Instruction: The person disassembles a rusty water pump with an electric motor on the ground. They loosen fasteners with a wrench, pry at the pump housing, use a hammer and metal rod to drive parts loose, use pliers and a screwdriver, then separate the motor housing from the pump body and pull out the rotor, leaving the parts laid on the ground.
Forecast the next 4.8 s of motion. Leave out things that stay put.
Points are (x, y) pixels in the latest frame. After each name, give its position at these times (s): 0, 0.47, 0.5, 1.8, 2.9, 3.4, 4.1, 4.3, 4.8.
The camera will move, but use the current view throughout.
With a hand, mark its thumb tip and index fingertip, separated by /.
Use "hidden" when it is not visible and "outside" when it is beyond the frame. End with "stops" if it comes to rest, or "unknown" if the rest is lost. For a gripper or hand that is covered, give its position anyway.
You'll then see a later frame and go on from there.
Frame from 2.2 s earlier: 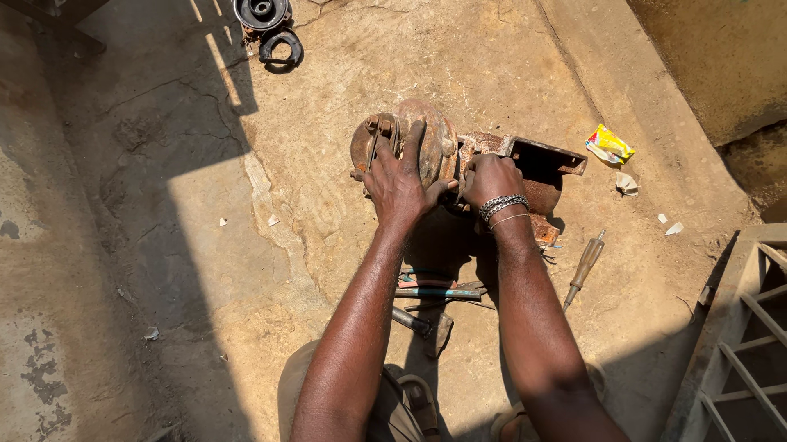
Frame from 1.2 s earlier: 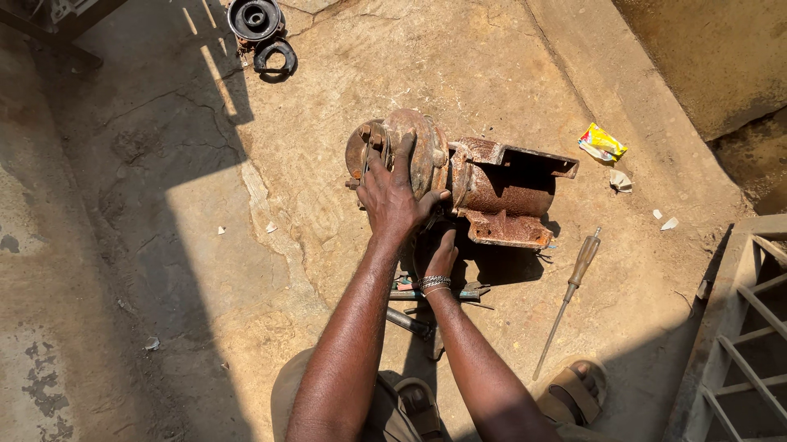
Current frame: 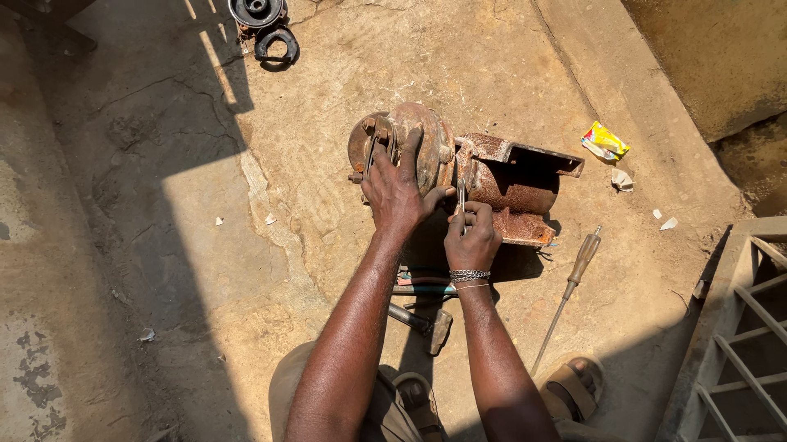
small steel wrench: (461, 200) (444, 223) (444, 223) (447, 225) (459, 219) (452, 222) (443, 225) (445, 224) (451, 220)
right hand: (459, 211)/(465, 209) (444, 242)/(451, 230) (446, 242)/(452, 228) (445, 233)/(452, 228) (457, 221)/(462, 215) (451, 234)/(456, 230) (450, 233)/(452, 224) (459, 215)/(446, 220) (447, 227)/(451, 223)

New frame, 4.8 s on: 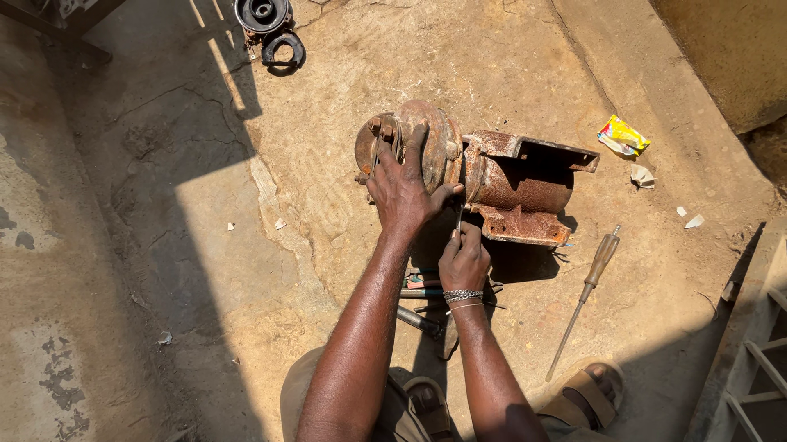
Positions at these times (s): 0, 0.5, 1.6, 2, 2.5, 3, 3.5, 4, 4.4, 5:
small steel wrench: (460, 222) (497, 171) (460, 216) (451, 227) (457, 231) (503, 212) (534, 91) (525, 91) (517, 99) (517, 110)
left hand: (462, 190)/(419, 127) (461, 190)/(419, 126) (461, 191)/(419, 128) (463, 191)/(419, 126) (462, 191)/(419, 126) (460, 189)/(418, 126) (454, 186)/(421, 141) (446, 203)/(450, 227) (448, 200)/(451, 224) (449, 207)/(459, 238)
right hand: (456, 229)/(461, 225) (510, 183)/(518, 190) (465, 216)/(461, 235) (465, 244)/(456, 231) (458, 235)/(458, 232) (500, 214)/(502, 215) (534, 101)/(537, 102) (525, 103)/(528, 100) (524, 112)/(522, 111) (522, 126)/(522, 120)

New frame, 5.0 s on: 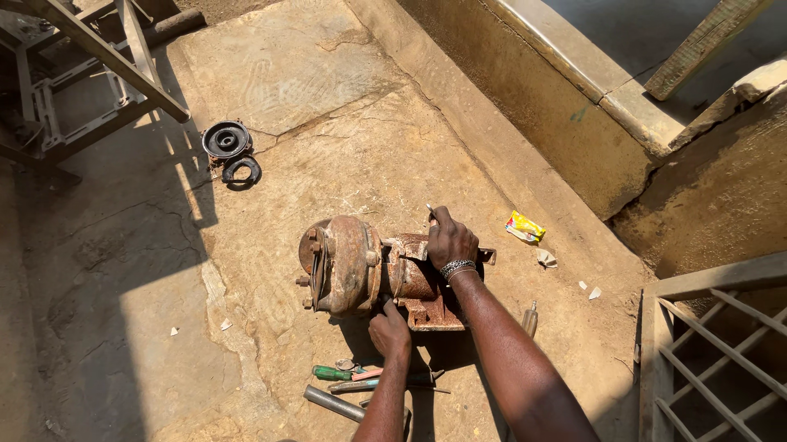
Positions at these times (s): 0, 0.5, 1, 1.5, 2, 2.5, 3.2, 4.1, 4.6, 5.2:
left hand: (388, 296)/(400, 325) (387, 298)/(386, 310) (386, 301)/(385, 312) (389, 302)/(390, 310) (388, 300)/(387, 317) (389, 304)/(384, 320) (391, 300)/(384, 315) (387, 311)/(383, 320) (302, 333)/(302, 326) (243, 258)/(230, 259)

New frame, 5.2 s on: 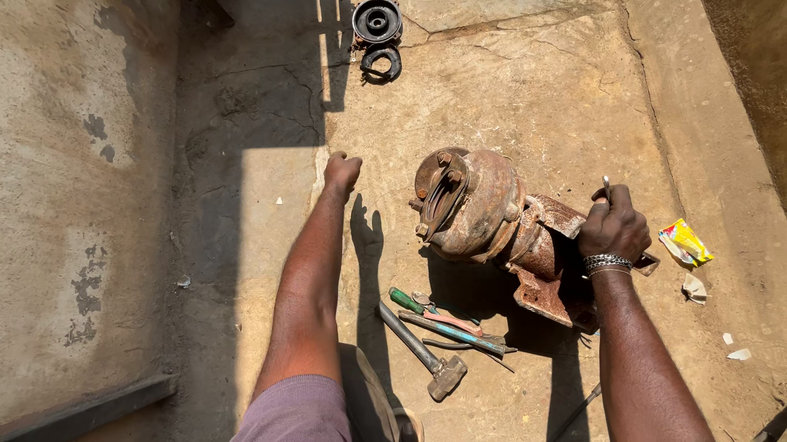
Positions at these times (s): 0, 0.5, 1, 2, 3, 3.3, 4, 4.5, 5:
rusty water pump with electric motor: (519, 227) (518, 231) (523, 233) (501, 256) (484, 263) (488, 248) (488, 200) (488, 196) (488, 209)
small steel wrench: (606, 187) (599, 184) (489, 361) (514, 397) stops
left hand: (360, 157)/(346, 152) (507, 192)/(477, 154) (507, 186)/(481, 155) (426, 223)/(414, 219) (389, 254)/(389, 270) (394, 230)/(394, 246) (390, 174)/(398, 188) (467, 149)/(429, 106) (461, 150)/(433, 149)
right hand: (604, 204)/(601, 199) (598, 198)/(597, 196) (489, 366)/(495, 364) (611, 262)/(597, 284) (597, 339)/(571, 347) (593, 325)/(569, 329) (555, 269)/(551, 283) (535, 237)/(575, 217) (512, 245)/(576, 224)

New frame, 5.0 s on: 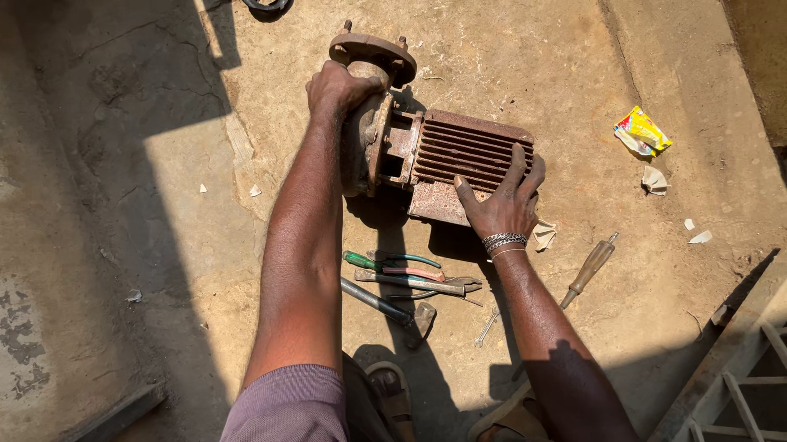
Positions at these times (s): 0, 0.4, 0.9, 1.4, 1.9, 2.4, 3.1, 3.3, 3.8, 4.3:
rusty water pump with electric motor: (424, 147) (421, 136) (422, 122) (419, 116) (420, 107) (420, 113) (413, 148) (412, 163) (402, 208) (378, 198)
left hand: (381, 83)/(352, 89) (374, 123)/(327, 87) (365, 124)/(332, 88) (368, 118)/(331, 89) (384, 64)/(341, 26) unknown
right hand: (455, 183)/(518, 144) (464, 170)/(508, 133) (472, 150)/(507, 103) (477, 166)/(494, 135) (447, 159)/(469, 101) (437, 192)/(443, 97) (463, 210)/(430, 162) (432, 241)/(436, 197) (472, 242)/(510, 218) (462, 208)/(483, 175)

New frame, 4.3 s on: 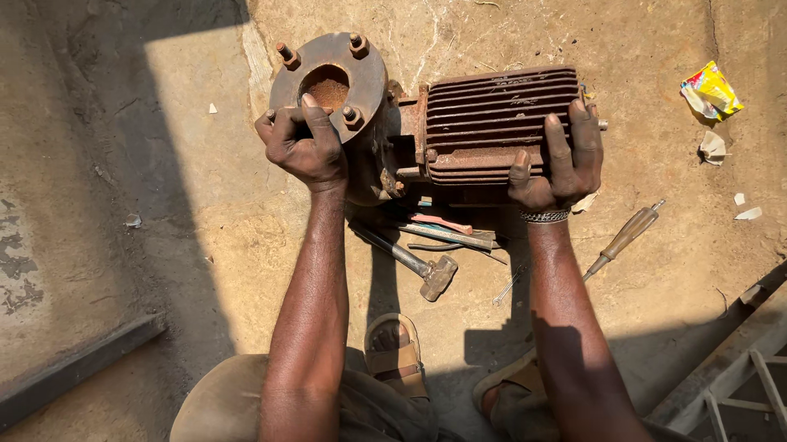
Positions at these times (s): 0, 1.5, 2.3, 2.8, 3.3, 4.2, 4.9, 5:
rusty water pump with electric motor: (424, 129) (439, 61) (444, 56) (425, 70) (430, 69) (433, 51) (429, 51) (426, 50)
hammer with metal handle: (414, 263) (414, 263) (406, 257) (411, 257) (455, 316) (590, 195) (627, 178) (584, 176)
left hand: (308, 99)/(322, 119) outside/(336, 14) (346, 25)/(360, 2) (312, 5)/outside outside (379, 51)/(368, 9) (372, 47)/(362, 16) (372, 46)/(360, 15)
right hand: (519, 150)/(550, 112) (494, 141)/(540, 112) (392, 267)/(411, 238) (373, 251)/(396, 229) (444, 306)/(451, 296) (601, 179)/(578, 179) (632, 165)/(610, 161) (610, 165)/(592, 164)

